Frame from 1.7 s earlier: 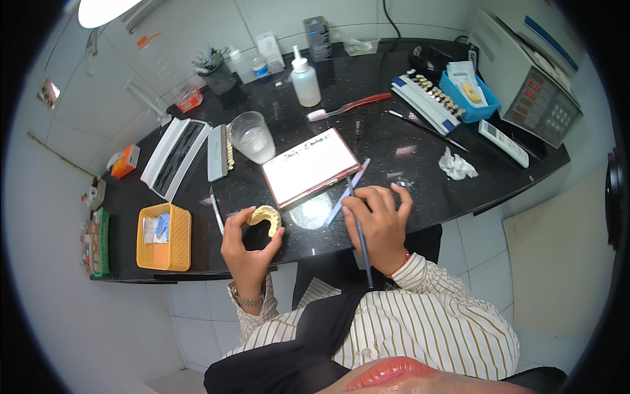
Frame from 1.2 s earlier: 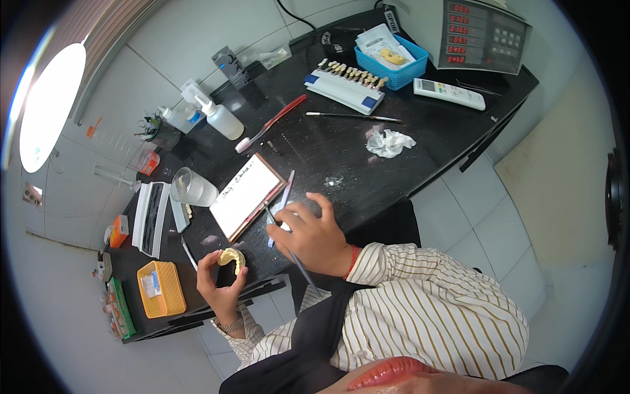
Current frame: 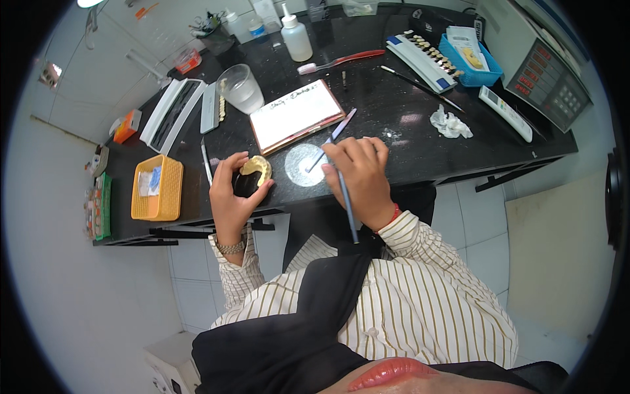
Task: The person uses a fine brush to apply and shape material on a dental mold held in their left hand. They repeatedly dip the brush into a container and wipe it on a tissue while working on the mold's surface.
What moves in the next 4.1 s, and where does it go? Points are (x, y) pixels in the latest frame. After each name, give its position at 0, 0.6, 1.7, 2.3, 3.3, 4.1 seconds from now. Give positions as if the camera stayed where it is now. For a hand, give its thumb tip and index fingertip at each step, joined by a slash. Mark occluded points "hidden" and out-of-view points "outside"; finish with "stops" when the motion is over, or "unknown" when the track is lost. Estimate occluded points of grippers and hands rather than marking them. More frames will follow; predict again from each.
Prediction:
dark blue-handled fine brush: (344, 189) (362, 180) (411, 181) (440, 155) (456, 148) (413, 29)
yellow dental arch mold: (259, 166) (252, 163) (240, 154) stops
left hand: (268, 179)/(244, 154) (263, 176)/(238, 149) (248, 163)/(226, 146) (248, 164)/(227, 145) (246, 162)/(224, 144) (247, 170)/(226, 148)
right hand: (326, 166)/(328, 150) (342, 154)/(345, 148) (380, 154)/(383, 143) (422, 124)/(423, 123) (437, 122)/(438, 115) (392, 25)/(385, 15)

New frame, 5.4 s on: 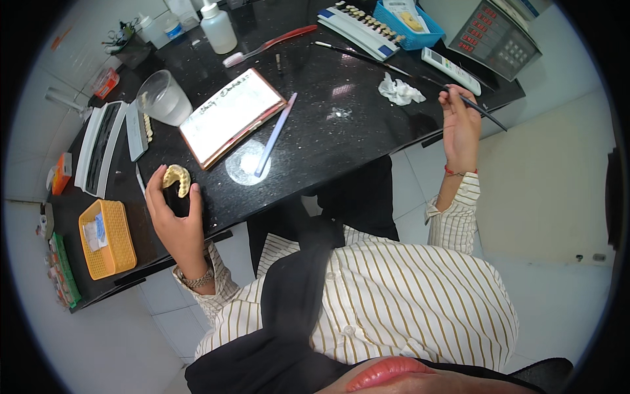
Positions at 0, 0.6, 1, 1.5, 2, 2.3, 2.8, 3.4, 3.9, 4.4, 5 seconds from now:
dark blue-handled fine brush: (465, 100) (453, 97) (401, 93) (402, 96) (403, 96) (406, 98) (414, 90) (183, 8) outside (458, 88) (438, 100)
left hand: (189, 184)/(165, 167) (179, 190)/(159, 176) (181, 190)/(160, 175) (177, 191)/(156, 177) (175, 193)/(156, 179) (177, 194)/(156, 179) (187, 192)/(158, 175) (197, 192)/(163, 174) (201, 193)/(168, 172) (200, 190)/(167, 171) (188, 188)/(159, 171)
right hand: (456, 90)/(453, 86) (439, 93)/(441, 89) (373, 100)/(381, 93) (367, 107)/(374, 98) (369, 107)/(377, 97) (370, 107)/(379, 98) (390, 92)/(398, 88) (165, 47)/(165, 38) (190, 18)/(197, 13) (446, 80)/(451, 78) (415, 95)/(429, 91)

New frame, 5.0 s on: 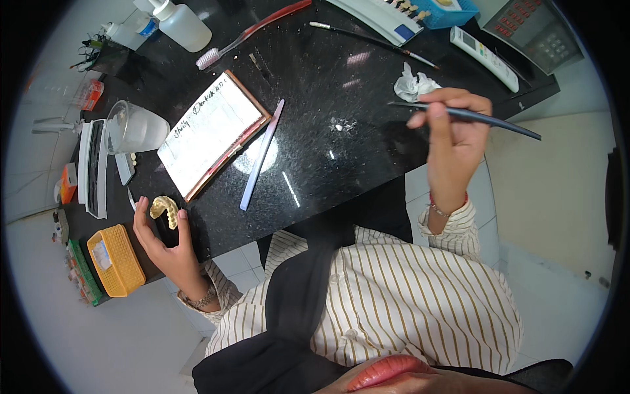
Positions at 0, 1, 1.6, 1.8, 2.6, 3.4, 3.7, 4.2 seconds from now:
dark blue-handled fine brush: (466, 114) (422, 121) (420, 123) (423, 117) (415, 117) (426, 119) (426, 113) (403, 95)
right hand: (436, 104)/(454, 100) (383, 126)/(408, 109) (378, 128)/(403, 109) (382, 123)/(406, 106) (378, 124)/(399, 107) (391, 121)/(410, 106) (387, 112)/(404, 104) (372, 98)/(383, 93)

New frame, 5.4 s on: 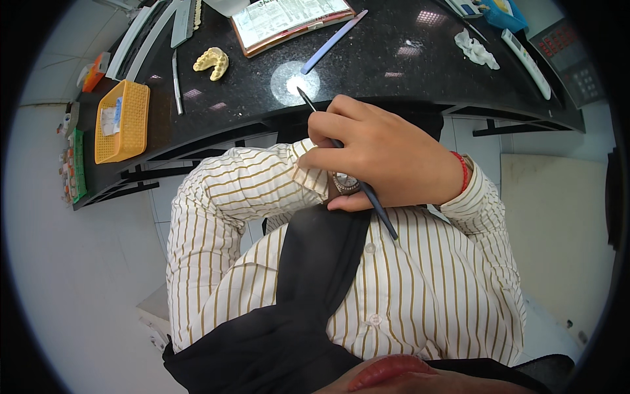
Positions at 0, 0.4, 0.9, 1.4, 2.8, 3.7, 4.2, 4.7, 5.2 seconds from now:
dark blue-handled fine brush: (349, 165) (474, 91) (546, 100) (547, 89) (548, 99) (546, 87) stops
left hand: (409, 177)/(420, 171) (408, 176)/(413, 172) (236, 74)/(219, 55) (218, 83)/(190, 61) (212, 96)/(174, 81) (274, 211)/(274, 209) stops
right hand: (340, 198)/(316, 163) (473, 108)/(456, 74) (529, 80)/(536, 85) (532, 71)/(538, 80) (539, 85)/(543, 88) (536, 71)/(540, 76) stops

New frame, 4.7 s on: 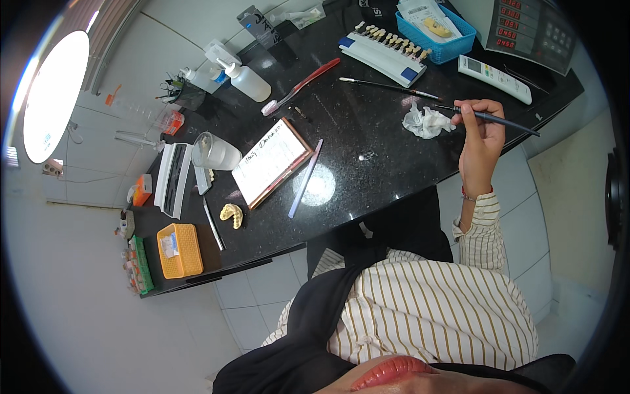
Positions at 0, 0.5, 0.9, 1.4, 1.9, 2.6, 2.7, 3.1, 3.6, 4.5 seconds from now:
dark blue-handled fine brush: (485, 116) (484, 117) (484, 116) (484, 116) (486, 116) (491, 117) (489, 116) (486, 114) (502, 115) (423, 121)
left hand: (310, 288)/(312, 288) (309, 287)/(312, 287) (309, 287)/(312, 288) (310, 288)/(313, 290) (308, 288)/(312, 290) (308, 291)/(313, 294) (309, 290)/(313, 294) (307, 294)/(310, 299) (271, 283)/(271, 278) (245, 218)/(218, 207)
right hand: (466, 107)/(473, 107) (464, 108)/(473, 108) (463, 108)/(472, 107) (463, 106)/(472, 106) (464, 106)/(472, 106) (469, 106)/(477, 106) (470, 107)/(478, 107) (471, 104)/(479, 104) (498, 101)/(499, 102) (400, 130)/(405, 124)

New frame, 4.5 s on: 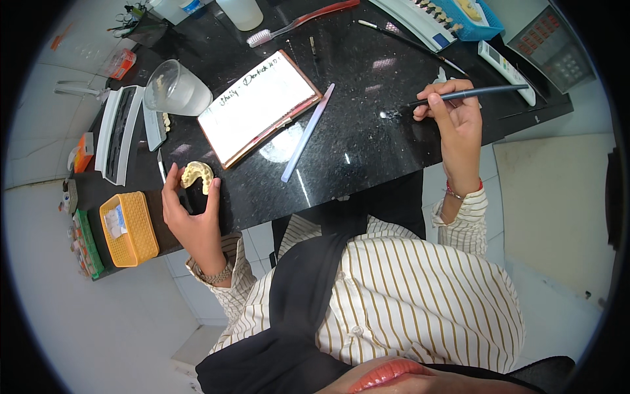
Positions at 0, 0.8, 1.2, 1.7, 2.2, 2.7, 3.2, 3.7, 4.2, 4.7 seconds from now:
dark blue-handled fine brush: (461, 95) (478, 107) (478, 112) (505, 121) (522, 148) (513, 123) (509, 39) (482, 18) (501, 17) (498, 185)
yellow dental mold with white crown: (471, 10) (471, 10) (471, 10) (471, 10) (471, 10) (471, 10) (471, 10) (465, 7) outside (414, 190)
left hand: (213, 180)/(177, 167) (220, 182)/(178, 166) (228, 180)/(179, 164) (225, 180)/(183, 163) (214, 178)/(181, 166) (212, 177)/(178, 167) (213, 179)/(178, 169) (213, 182)/(179, 171) (215, 179)/(166, 175) (349, 243)/(282, 140)
right hand: (433, 95)/(439, 91) (466, 99)/(457, 93) (465, 101)/(459, 92) (492, 106)/(489, 101) (521, 140)/(518, 135) (505, 116)/(504, 110) (494, 22)/(504, 20) (467, 16)/(476, 8) (470, 8)/(490, 7) (426, 207)/(476, 185)

